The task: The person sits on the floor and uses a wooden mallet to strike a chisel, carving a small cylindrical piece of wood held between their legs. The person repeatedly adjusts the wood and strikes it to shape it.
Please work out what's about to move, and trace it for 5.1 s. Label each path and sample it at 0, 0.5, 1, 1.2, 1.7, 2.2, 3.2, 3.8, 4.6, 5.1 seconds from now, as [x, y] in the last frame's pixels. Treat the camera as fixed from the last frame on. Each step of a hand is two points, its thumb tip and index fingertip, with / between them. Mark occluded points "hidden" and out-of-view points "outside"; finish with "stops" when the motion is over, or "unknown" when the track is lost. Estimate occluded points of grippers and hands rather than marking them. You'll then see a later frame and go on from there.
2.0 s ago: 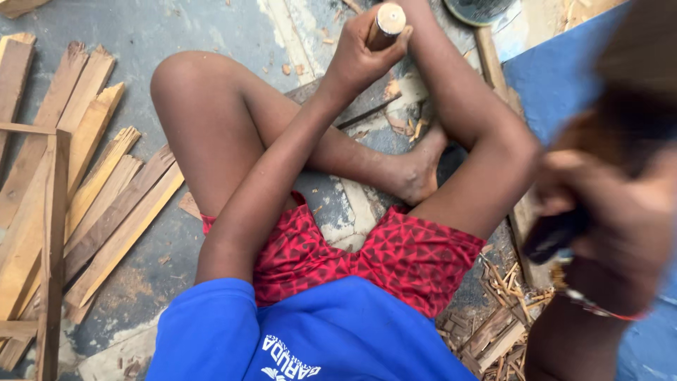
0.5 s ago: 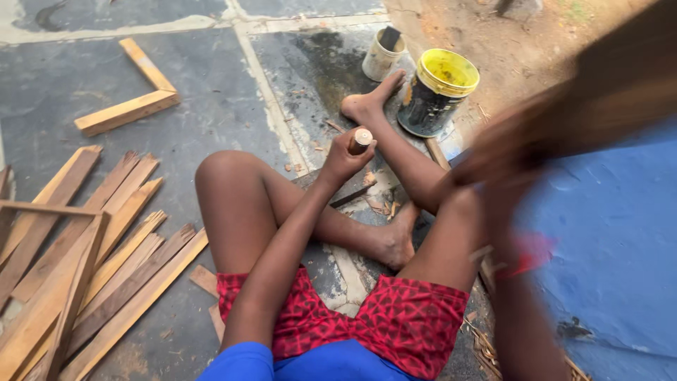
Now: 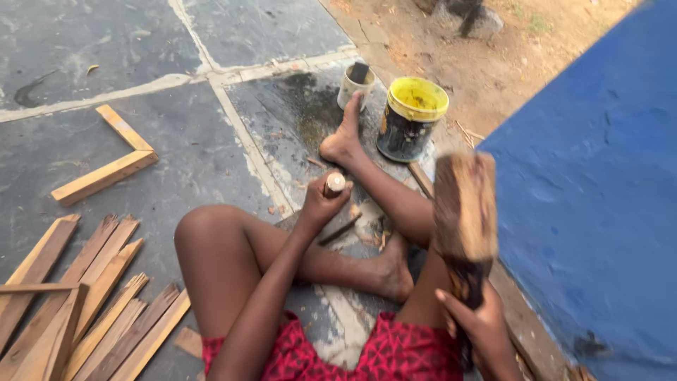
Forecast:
wooden mallet: [465, 233] [460, 249] [430, 241] [428, 237] [425, 234] [420, 234] [418, 232] [418, 229] [418, 230] [456, 167]
wooden-handled chisel: [332, 189] [331, 193] [334, 154] [287, 149] [297, 177] [299, 180] [297, 184] [300, 185] [308, 181] [315, 183]
left hand: [351, 189]/[341, 191] [348, 186]/[341, 186] [351, 160]/[346, 144] [308, 142]/[304, 145] [314, 169]/[306, 178] [316, 174]/[308, 182] [316, 177]/[307, 186] [319, 177]/[311, 185] [327, 176]/[320, 179] [332, 178]/[326, 177]
right hand: [440, 296]/[451, 287] [439, 300]/[447, 292] [418, 294]/[431, 272] [417, 287]/[425, 281] [414, 287]/[422, 273] [412, 287]/[423, 272] [413, 284]/[423, 269] [412, 281]/[422, 267] [410, 281]/[420, 267] [417, 250]/[427, 236]

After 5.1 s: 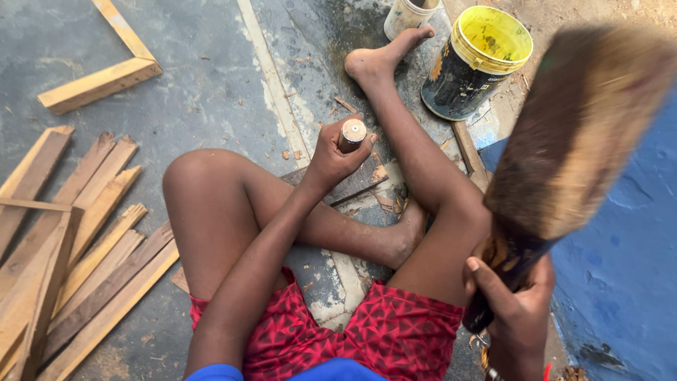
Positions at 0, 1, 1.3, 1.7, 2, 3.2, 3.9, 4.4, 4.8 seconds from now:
wooden mallet: [561, 164] [413, 182] outside [504, 154] [595, 194] [495, 219] [480, 244] [477, 236] [476, 235]
wooden-handled chisel: [349, 141] [355, 141] [363, 143] [364, 141] [369, 146] [368, 149] [372, 81] [369, 102] [378, 113]
left hand: [373, 138]/[366, 135] [384, 149]/[378, 142] [383, 148]/[378, 137] [384, 146]/[376, 143] [388, 151]/[380, 143] [388, 156]/[377, 152] [391, 86]/[388, 82] [398, 102]/[388, 100] [405, 118]/[388, 107]
right hand: [470, 262]/[486, 245] [420, 263]/[430, 248] [577, 225]/[586, 229] [460, 260]/[477, 267] [481, 234]/[506, 228] [470, 291]/[481, 284] [445, 298]/[454, 295] [443, 294]/[449, 291] [442, 293]/[447, 288]

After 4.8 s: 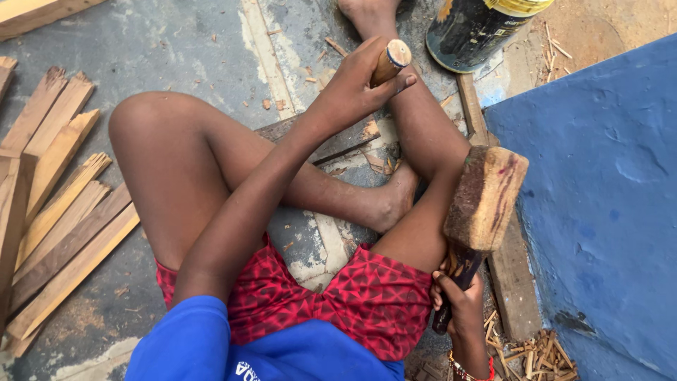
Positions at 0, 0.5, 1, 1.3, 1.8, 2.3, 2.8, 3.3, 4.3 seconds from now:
wooden mallet: [480, 217] [482, 219] [485, 217] [485, 216] [492, 204] [490, 122] [665, 142] [589, 122] [515, 138]
wooden-handled chisel: [383, 72] [386, 69] [385, 70] [388, 74] [393, 80] [401, 75] stops
left hand: [415, 80]/[395, 65] [415, 76]/[393, 58] [409, 72]/[396, 56] [411, 81]/[403, 59] [410, 95]/[399, 90] [417, 91]/[413, 84] [416, 87]/[418, 73] [413, 94]/[413, 78] [416, 93]/[415, 78]
right hand: [437, 275]/[443, 270] [439, 276]/[444, 271] [440, 274]/[445, 270] [439, 273]/[446, 269] [439, 266]/[453, 260] [460, 198]/[463, 175] [559, 188]/[573, 169] [504, 211]/[518, 199] [487, 185]/[491, 175]

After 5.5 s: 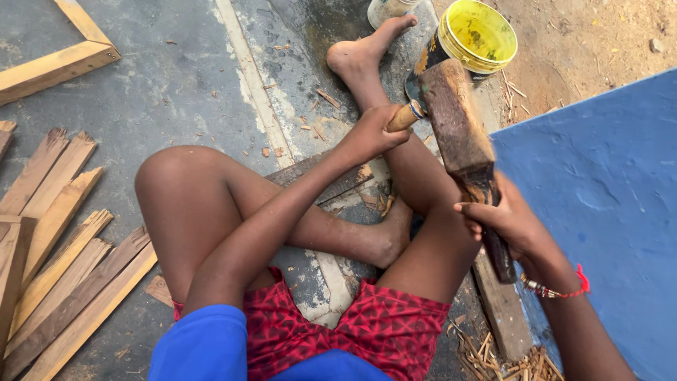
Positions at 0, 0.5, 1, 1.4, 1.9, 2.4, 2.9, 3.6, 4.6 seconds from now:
wooden mallet: [465, 148] [510, 151] [518, 195] [489, 177] [563, 131] [533, 161] [494, 183] [584, 183] [570, 162]
wooden-handled chisel: [400, 121] [394, 121] [392, 130] [397, 132] [397, 134] [396, 131] [393, 132] [393, 128] [392, 126]
left hand: [405, 134]/[399, 126] [404, 135]/[402, 124] [403, 140]/[403, 124] [405, 144]/[402, 136] [408, 150]/[411, 139] [404, 150]/[404, 140] [400, 151]/[403, 138] [396, 145]/[395, 135] [393, 137]/[393, 125]
right hand: [457, 208]/[465, 185] [457, 201]/[498, 182] [461, 233]/[465, 214] [455, 227]/[474, 207] [503, 194]/[511, 186] [501, 225]/[513, 210] [482, 237]/[489, 228] [544, 188]/[550, 193] [529, 172]/[531, 177]

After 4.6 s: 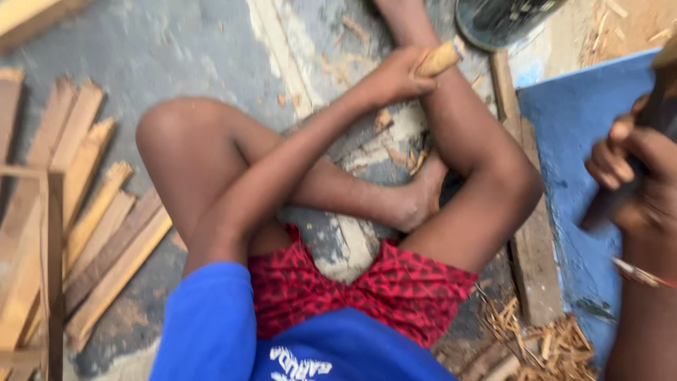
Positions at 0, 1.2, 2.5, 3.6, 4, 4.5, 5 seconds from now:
wooden mallet: [654, 127] [503, 107] [496, 207] [512, 209] [508, 207] [504, 203] [460, 193]
wooden-handled chisel: [431, 65] [410, 57] [397, 70] [335, 88] [320, 101] [289, 109] [299, 108]
left hand: [429, 79]/[432, 63] [420, 77]/[419, 62] [415, 85]/[404, 82] [370, 79]/[355, 86] [355, 86]/[338, 106] [313, 87]/[303, 107] [325, 89]/[315, 114]
right hand: [594, 136]/[594, 141] [506, 184]/[505, 161] [449, 263]/[463, 256] [456, 263]/[466, 253] [455, 263]/[464, 253] [457, 256]/[462, 249] [443, 265]/[452, 244]

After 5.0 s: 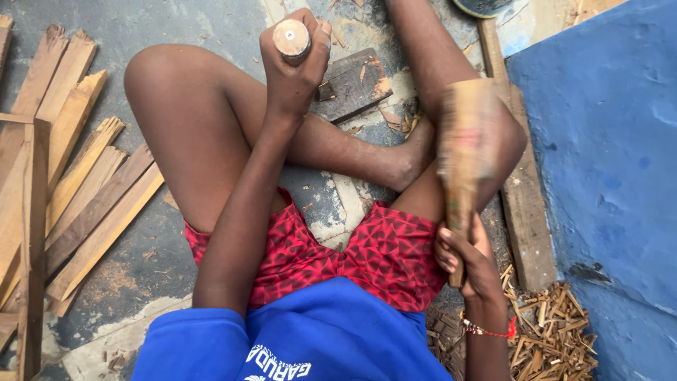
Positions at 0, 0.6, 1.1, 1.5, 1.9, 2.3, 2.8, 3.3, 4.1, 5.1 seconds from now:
wooden mallet: [467, 159] [452, 149] [389, 99] [670, 19] [474, 136] [448, 185] [442, 169] [452, 170] [450, 168] [464, 156]
wooden-handled chisel: [295, 50] [318, 44] [324, 39] [338, 37] [331, 32] [324, 31] [306, 36] [302, 4] [406, 23] outside
left hand: [325, 28]/[314, 58] [350, 31]/[336, 41] [331, 43]/[337, 43] [365, 43]/[353, 44] [364, 27]/[351, 39] [356, 22]/[343, 34] [334, 23]/[326, 34] outside [443, 19]/[416, 29] [448, 6]/[417, 5]
right hand: [445, 234]/[454, 213] [426, 267]/[414, 222] [367, 204]/[386, 188] [432, 161]/[448, 157] [430, 259]/[446, 247] [416, 247]/[425, 246] [417, 233]/[424, 238] [425, 232]/[432, 236] [424, 228]/[431, 231] [433, 220]/[440, 217]

